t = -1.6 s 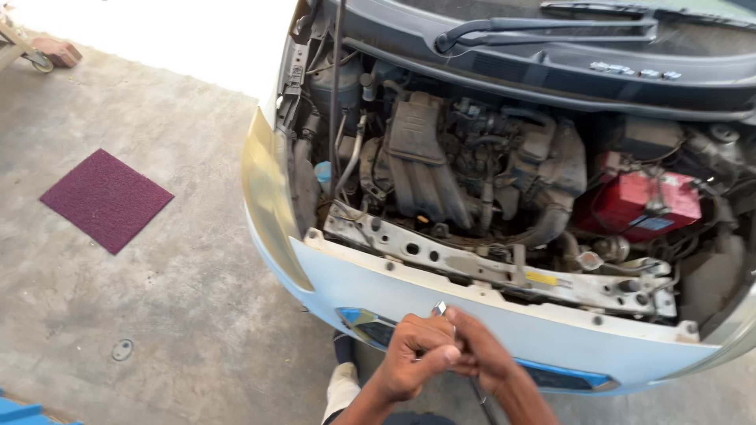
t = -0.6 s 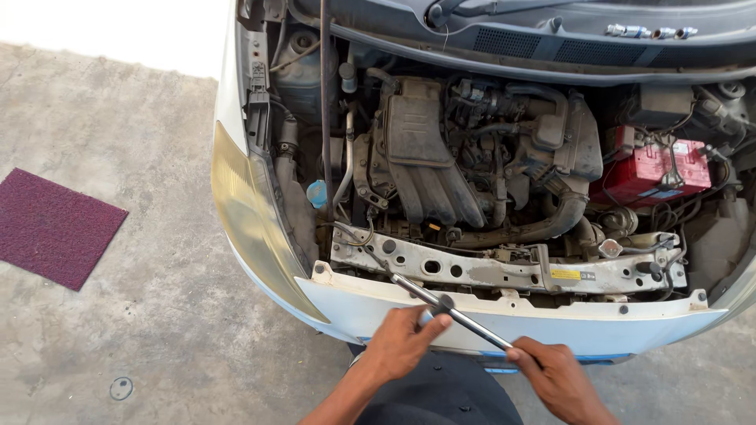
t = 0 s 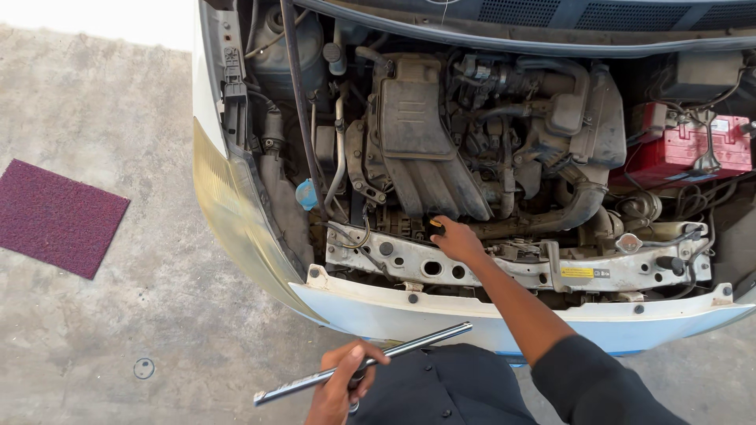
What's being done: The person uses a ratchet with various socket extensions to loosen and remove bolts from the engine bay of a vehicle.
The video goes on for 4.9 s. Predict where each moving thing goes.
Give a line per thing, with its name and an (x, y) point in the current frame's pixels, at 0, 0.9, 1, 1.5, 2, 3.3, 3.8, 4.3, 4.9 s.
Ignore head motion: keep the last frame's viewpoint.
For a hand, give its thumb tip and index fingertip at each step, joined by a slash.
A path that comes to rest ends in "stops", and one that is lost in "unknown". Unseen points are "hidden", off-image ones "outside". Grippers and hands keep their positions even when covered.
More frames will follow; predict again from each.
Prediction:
chrome sliding T-handle socket wrench: (364, 364) (357, 351) (354, 354) (349, 355) (351, 352) (343, 371) (338, 381) (331, 392) (333, 380)
oil dipstick with yellow handle: (436, 223) (443, 238) (443, 241) (459, 271) (466, 291) (439, 262) (432, 237) (432, 233) (425, 226)
left hand: (356, 346)/(381, 363) (348, 336)/(376, 351) (347, 337)/(374, 354) (345, 340)/(371, 355) (348, 337)/(372, 353) (339, 355)/(365, 366) (332, 364)/(359, 373) (324, 375)/(352, 382) (324, 365)/(352, 371)
right hand: (432, 238)/(438, 218) (443, 242)/(450, 253) (446, 247)/(452, 253) (462, 282)/(471, 284) (472, 307)/(483, 303) (454, 264)/(454, 253) (442, 242)/(441, 235) (439, 235)/(438, 230) (428, 227)/(434, 221)

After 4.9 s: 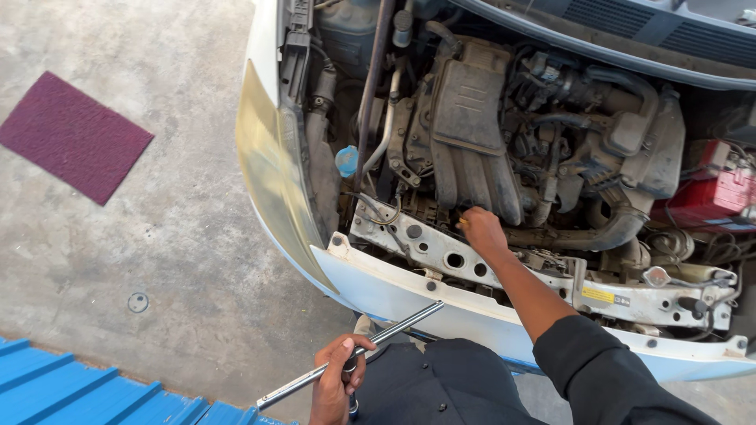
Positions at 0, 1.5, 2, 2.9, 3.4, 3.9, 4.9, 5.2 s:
chrome sliding T-handle socket wrench: (351, 354) (352, 357) (350, 361) (347, 361) (353, 364) (380, 363) (505, 184) (495, 174)
left hand: (345, 338)/(370, 350) (346, 341)/(372, 352) (342, 345)/(370, 354) (340, 345)/(368, 355) (348, 346)/(373, 356) (399, 350)/(407, 350) (439, 165)/(443, 166) (443, 168)/(451, 172)
right hand: (459, 224)/(465, 220) (455, 214)/(467, 224) (453, 226)/(473, 230) (463, 225)/(469, 223) (469, 225)/(466, 225) (450, 377)/(434, 343) (482, 177)/(492, 179) (471, 160)/(482, 166)

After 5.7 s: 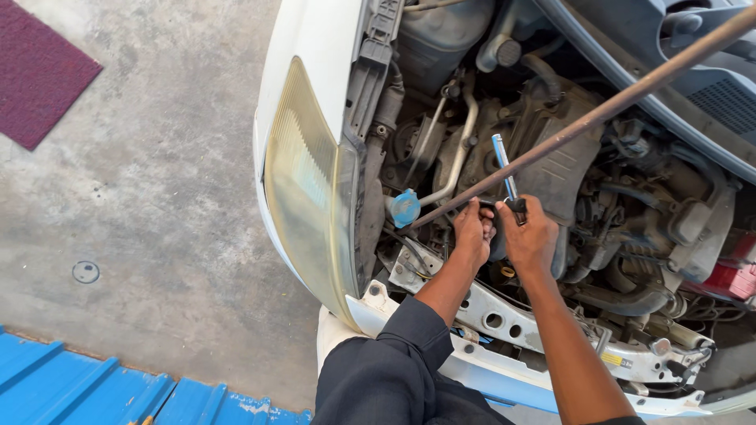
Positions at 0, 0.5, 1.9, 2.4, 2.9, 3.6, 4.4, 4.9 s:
chrome sliding T-handle socket wrench: (519, 213) (521, 201) (508, 208) (503, 206) (502, 208) (509, 202) stops
left hand: (471, 197)/(482, 209) (473, 202)/(482, 206) (520, 237)/(523, 258) (518, 231)/(522, 243) (522, 238)/(522, 244) (511, 157)/(500, 155) (507, 146)/(482, 160) (498, 149)/(478, 162)
right hand: (499, 205)/(514, 203) (502, 197)/(512, 197) (484, 123)/(480, 134) (484, 118)/(481, 141) (486, 160)/(484, 152) (502, 207)/(512, 219) (505, 205)/(517, 213) (505, 205)/(516, 213)

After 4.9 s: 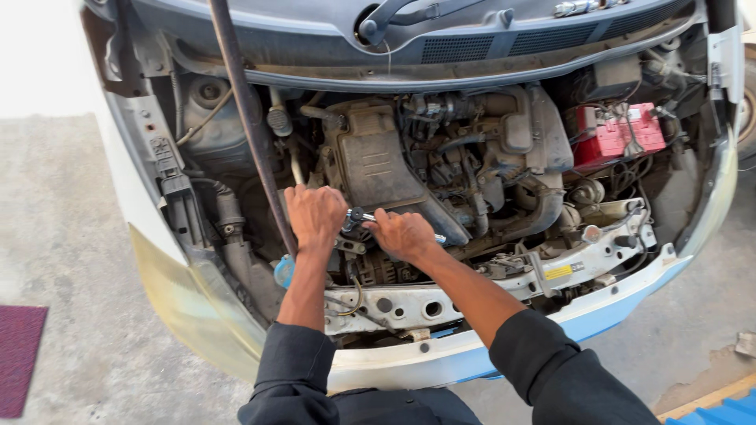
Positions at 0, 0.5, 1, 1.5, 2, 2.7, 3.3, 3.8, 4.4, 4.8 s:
chrome sliding T-handle socket wrench: (366, 217) (365, 211) (362, 202) (417, 215) (420, 230) (440, 221) (433, 266) (395, 285) (379, 287) (379, 281)
left hand: (327, 187)/(323, 204) (329, 200)/(327, 211) (323, 192)/(323, 213) (407, 274)/(396, 288) (404, 292)/(402, 290) (418, 289)/(410, 300) (364, 230)/(361, 223) (366, 226)/(365, 214) (359, 228)/(355, 219) (352, 221)/(341, 222)
right hand: (366, 223)/(384, 222) (367, 220)/(383, 212) (365, 209)/(380, 197) (410, 208)/(419, 188) (403, 242)/(412, 237) (438, 183)/(435, 197) (502, 296)/(502, 296) (407, 337)/(401, 336) (390, 340)/(387, 340) (398, 328)/(396, 324)

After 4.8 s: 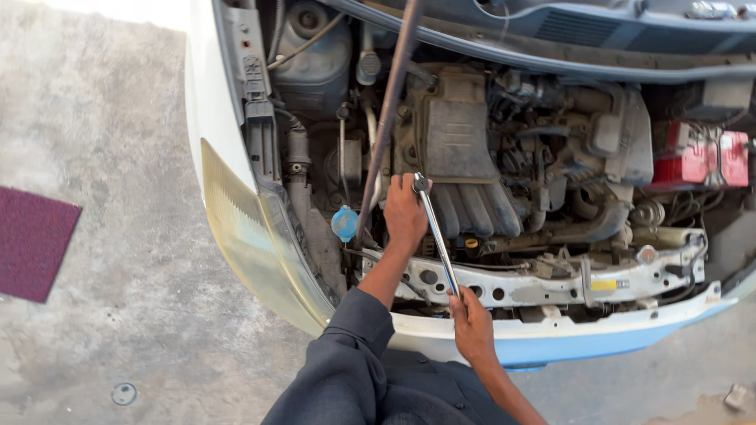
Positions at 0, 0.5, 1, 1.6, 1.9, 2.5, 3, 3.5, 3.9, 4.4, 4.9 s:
chrome sliding T-handle socket wrench: (442, 248) (450, 228) (451, 224) (433, 232) (425, 231) (475, 171) (428, 228) (478, 179) (427, 228) (478, 177) (457, 218)
left hand: (428, 184)/(416, 183) (426, 183)/(418, 167) (422, 180)/(417, 169) (421, 182)/(419, 182) (414, 183)/(415, 181) (418, 180)/(410, 182) (420, 173)/(419, 180) stops
right hand: (451, 298)/(448, 294) (471, 276)/(466, 270) (472, 272)/(467, 268) (437, 286)/(436, 285) (428, 287)/(426, 288) (528, 174)/(525, 166) (438, 287)/(437, 277) (526, 191)/(522, 183) (436, 289)/(442, 289) (525, 186)/(523, 183) (492, 268)/(490, 254)

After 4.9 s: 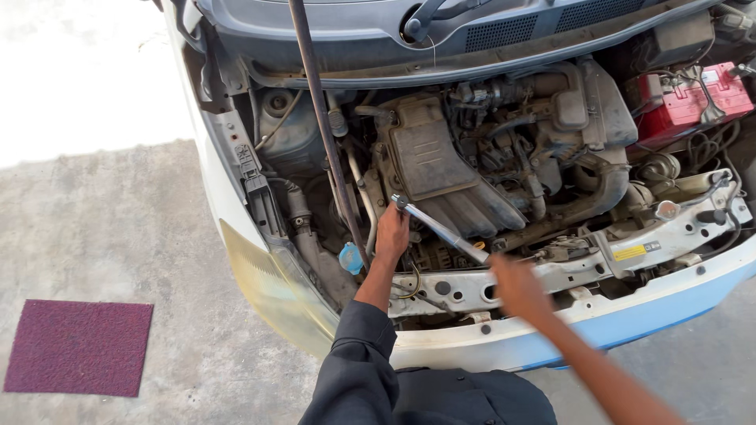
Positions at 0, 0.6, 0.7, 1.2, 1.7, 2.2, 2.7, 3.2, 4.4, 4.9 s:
chrome sliding T-handle socket wrench: (446, 234) (422, 248) (428, 245) (444, 212) (461, 199) (427, 237) (465, 187) (425, 244) (435, 231) (458, 209)
right hand: (493, 274)/(488, 260) (444, 311)/(447, 301) (469, 305)/(464, 283) (488, 237)/(499, 241) (514, 200)/(516, 198) (443, 281)/(449, 267) (500, 193)/(490, 181) (453, 298)/(456, 283) (447, 258)/(460, 270) (463, 215)/(475, 215)

